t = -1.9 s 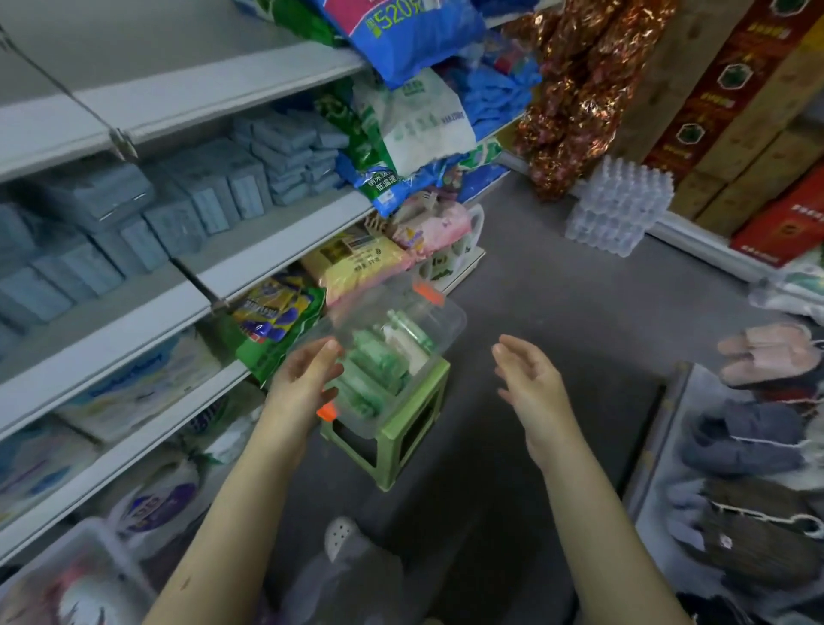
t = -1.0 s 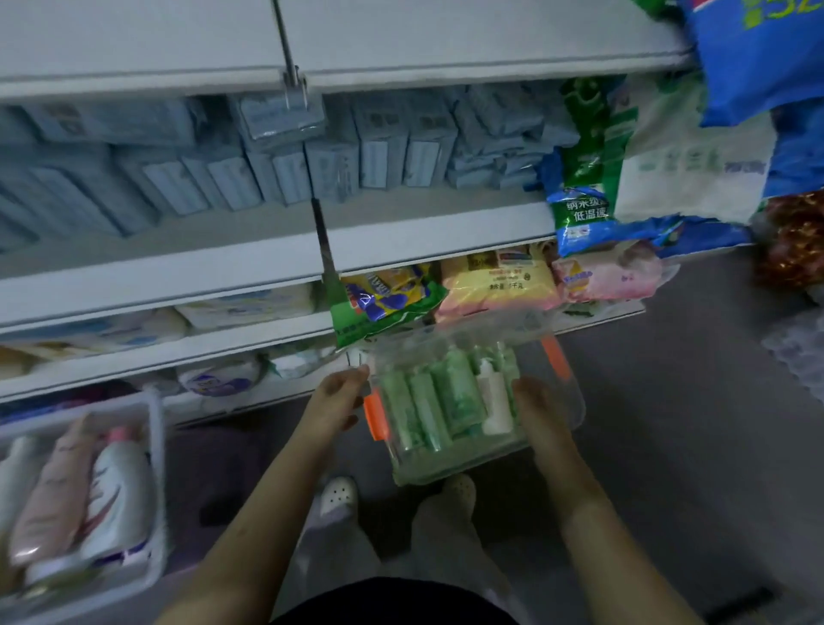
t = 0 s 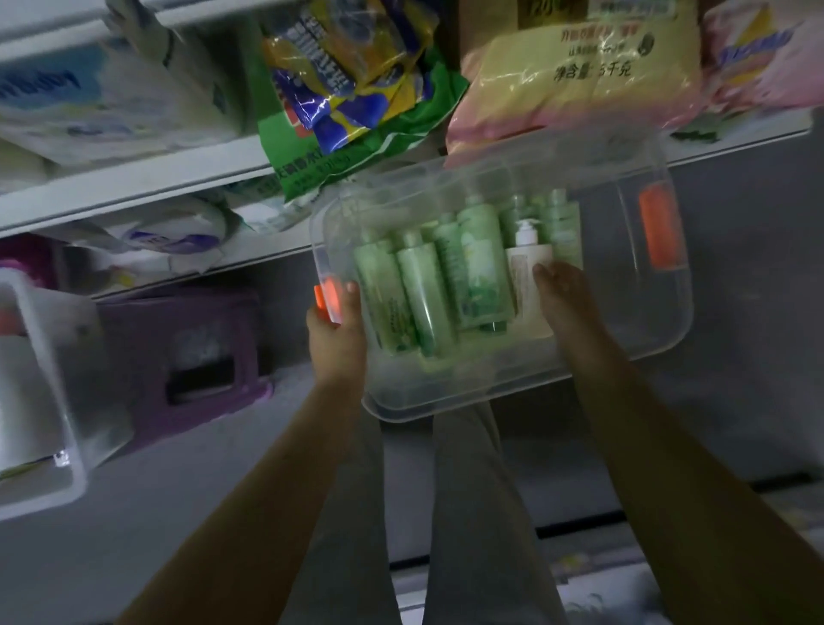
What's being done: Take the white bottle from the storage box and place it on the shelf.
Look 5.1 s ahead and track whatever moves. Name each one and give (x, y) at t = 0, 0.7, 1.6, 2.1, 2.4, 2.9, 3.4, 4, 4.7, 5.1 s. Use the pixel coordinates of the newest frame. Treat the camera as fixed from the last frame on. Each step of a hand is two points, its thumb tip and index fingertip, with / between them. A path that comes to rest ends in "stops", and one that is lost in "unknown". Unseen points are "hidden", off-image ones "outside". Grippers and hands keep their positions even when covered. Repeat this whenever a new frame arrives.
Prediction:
white ZYOME pump bottle: (529, 283) (534, 277) (550, 336) (554, 549) outside hidden hidden hidden hidden hidden
left hand: (352, 276)/(345, 305) (345, 277)/(344, 302) (356, 291)/(306, 285) (468, 518)/(425, 420) outside unknown
right hand: (536, 267)/(541, 272) (523, 267)/(542, 267) (595, 299)/(524, 298) (562, 403)/(459, 454) outside unknown

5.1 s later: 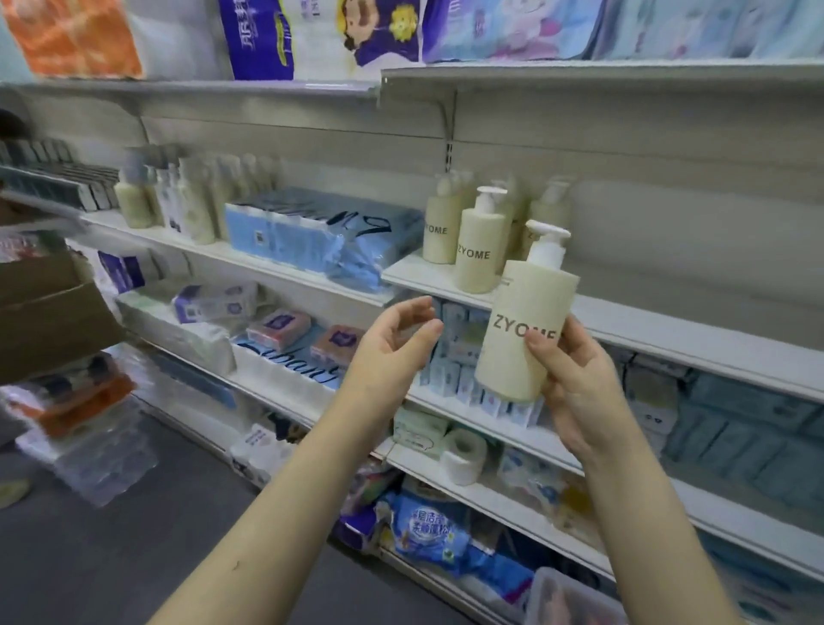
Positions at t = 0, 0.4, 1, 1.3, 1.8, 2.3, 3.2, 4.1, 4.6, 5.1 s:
white ZYOME pump bottle: (525, 325) (545, 250) (528, 254) (523, 249) (524, 250) (533, 242) (532, 240) (520, 237) (520, 237) hidden
left hand: (434, 324)/(435, 300) (472, 262)/(456, 237) (484, 251)/(473, 232) (476, 258)/(474, 244) (475, 262)/(474, 236) (477, 260)/(473, 240) (470, 258)/(476, 241) (400, 270)/(414, 255) (505, 364)/(552, 350) unknown
right hand: (527, 332)/(530, 301) (535, 261)/(556, 235) (519, 269)/(544, 243) (513, 265)/(543, 247) (512, 269)/(546, 239) (521, 260)/(548, 234) (522, 260)/(552, 233) (464, 300)/(493, 289) (744, 570)/(787, 534) unknown

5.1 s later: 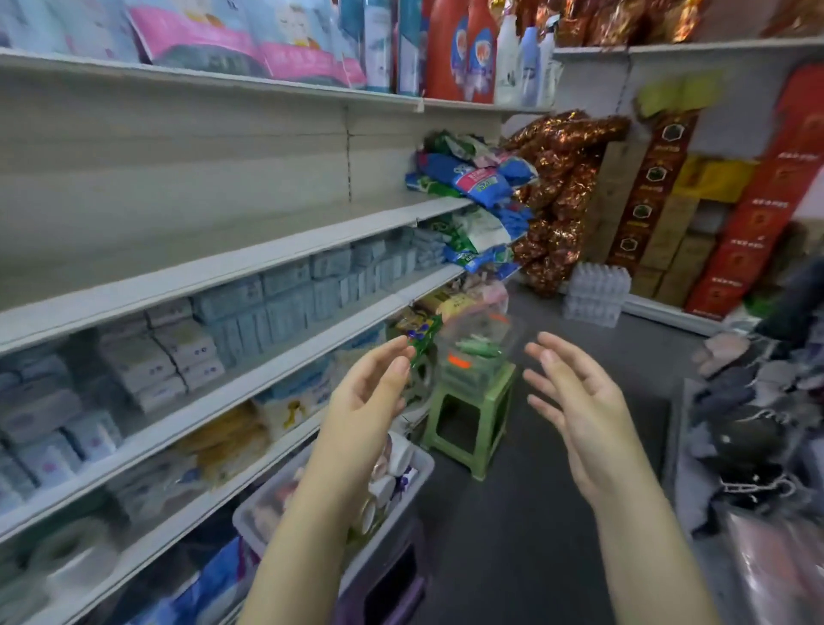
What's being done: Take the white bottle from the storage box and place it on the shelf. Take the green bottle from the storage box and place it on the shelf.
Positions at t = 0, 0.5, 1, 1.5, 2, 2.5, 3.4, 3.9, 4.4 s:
left hand: (402, 358)/(414, 339) (477, 327)/(479, 313) (482, 267)/(483, 259) (508, 263)/(508, 263) (486, 281)/(484, 288) (456, 305)/(460, 310) (453, 344)/(459, 368) (456, 340)/(461, 363) (456, 338)/(463, 357)
right hand: (543, 351)/(537, 335) (589, 347)/(595, 323) (565, 285)/(572, 270) (574, 268)/(577, 258) (536, 273)/(536, 271) (500, 291)/(498, 293) (483, 331)/(481, 333) (479, 342)/(480, 344) (479, 350)/(483, 354)

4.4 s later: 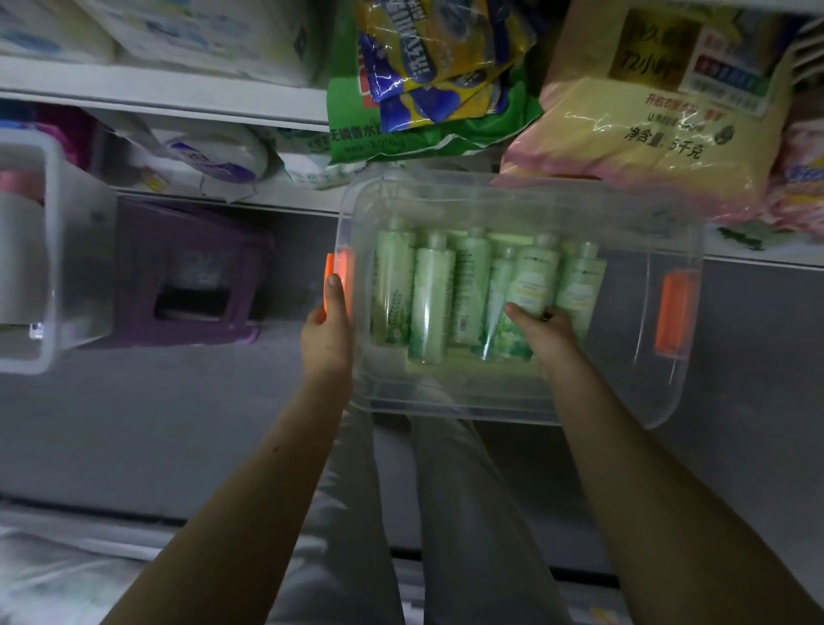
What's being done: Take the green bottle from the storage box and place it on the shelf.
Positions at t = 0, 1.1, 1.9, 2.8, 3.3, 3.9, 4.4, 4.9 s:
green bottle: (528, 296) (7, 624) hidden hidden hidden hidden hidden hidden
left hand: (333, 270)/(351, 304) outside unknown
right hand: (503, 305)/(518, 310) (61, 571)/(37, 593) unknown

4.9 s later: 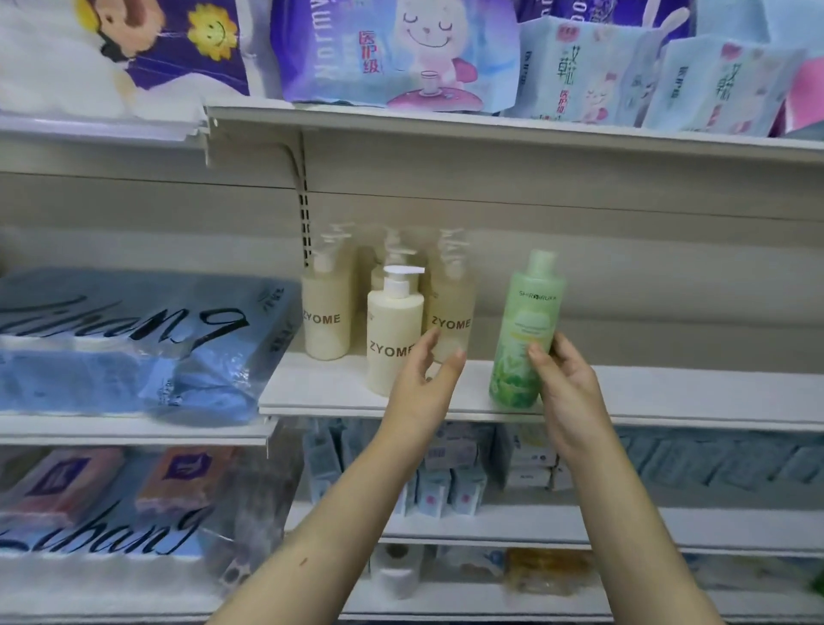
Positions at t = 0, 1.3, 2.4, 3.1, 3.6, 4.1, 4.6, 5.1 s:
green bottle: (527, 332) (508, 296) (495, 268) (493, 275) (493, 275) (493, 275) hidden hidden
left hand: (462, 345)/(439, 318) (458, 316)/(434, 312) (457, 316)/(439, 308) (471, 336)/(442, 324) (465, 484)/(482, 465) outside unknown
right hand: (526, 347)/(524, 321) (500, 326)/(507, 298) (489, 295)/(493, 276) (545, 322)/(550, 307) (625, 550)/(652, 520) outside unknown

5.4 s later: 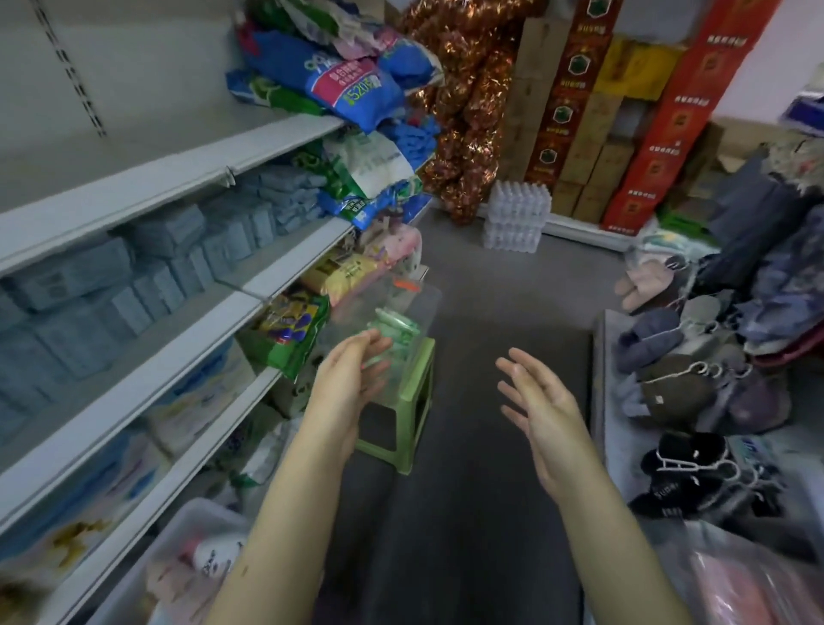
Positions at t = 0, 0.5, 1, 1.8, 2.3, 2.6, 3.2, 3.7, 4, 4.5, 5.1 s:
green bottle: hidden (375, 361) (375, 361) (375, 361) (375, 361) (374, 361) (378, 356) (367, 282) (373, 245) (366, 264) (312, 446)
left hand: (366, 335)/(385, 331) (361, 286)/(365, 289) (362, 305)/(360, 307) (345, 342)/(361, 354) (344, 360)/(354, 366) (344, 361)/(350, 371) (346, 365)/(354, 367) (371, 300)/(366, 307) (391, 249)/(384, 259) (377, 283)/(367, 286) (321, 603)/(289, 605)
right hand: (511, 366)/(506, 351) (457, 286)/(453, 279) (421, 280)/(417, 280) (388, 330)/(390, 335) (375, 349)/(377, 351) (368, 358)/(375, 356) (374, 354)/(375, 354) (367, 273)/(360, 286) (372, 234)/(360, 240) (358, 258)/(349, 260) (295, 433)/(266, 444)

